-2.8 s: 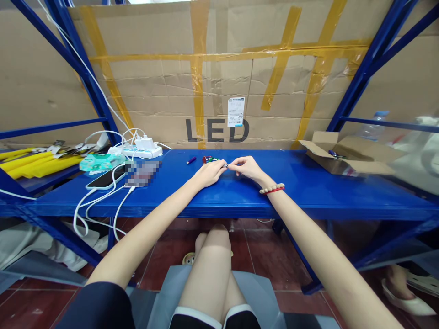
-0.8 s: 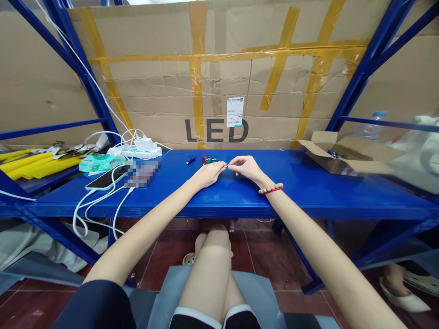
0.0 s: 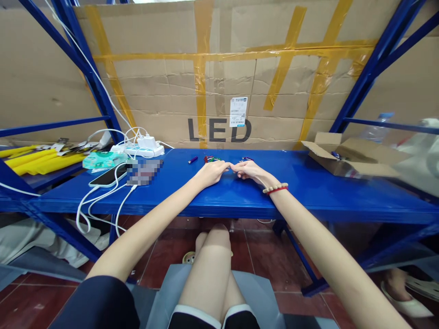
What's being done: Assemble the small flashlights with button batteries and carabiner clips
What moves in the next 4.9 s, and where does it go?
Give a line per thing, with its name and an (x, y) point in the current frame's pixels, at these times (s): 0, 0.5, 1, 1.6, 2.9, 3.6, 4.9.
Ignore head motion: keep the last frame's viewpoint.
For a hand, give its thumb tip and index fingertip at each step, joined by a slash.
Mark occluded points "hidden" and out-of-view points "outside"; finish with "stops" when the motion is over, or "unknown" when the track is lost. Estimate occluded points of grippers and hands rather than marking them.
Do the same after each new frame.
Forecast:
right hand: (227, 169)/(233, 172) (227, 168)/(233, 171) (227, 168)/(231, 171) (228, 164)/(230, 167) (228, 165)/(229, 161) (228, 165)/(230, 162) (228, 166)/(231, 167)

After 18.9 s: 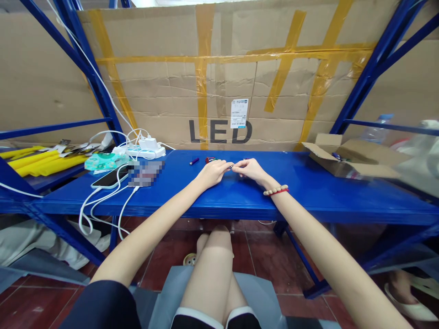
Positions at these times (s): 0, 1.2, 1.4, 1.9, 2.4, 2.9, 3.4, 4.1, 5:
right hand: (229, 168)/(231, 171) (230, 166)/(233, 167) (230, 167)/(232, 168) (229, 171)/(235, 176) (228, 165)/(229, 166) (230, 163)/(229, 160) (229, 167)/(230, 165) (230, 168)/(230, 170) (228, 168)/(233, 173)

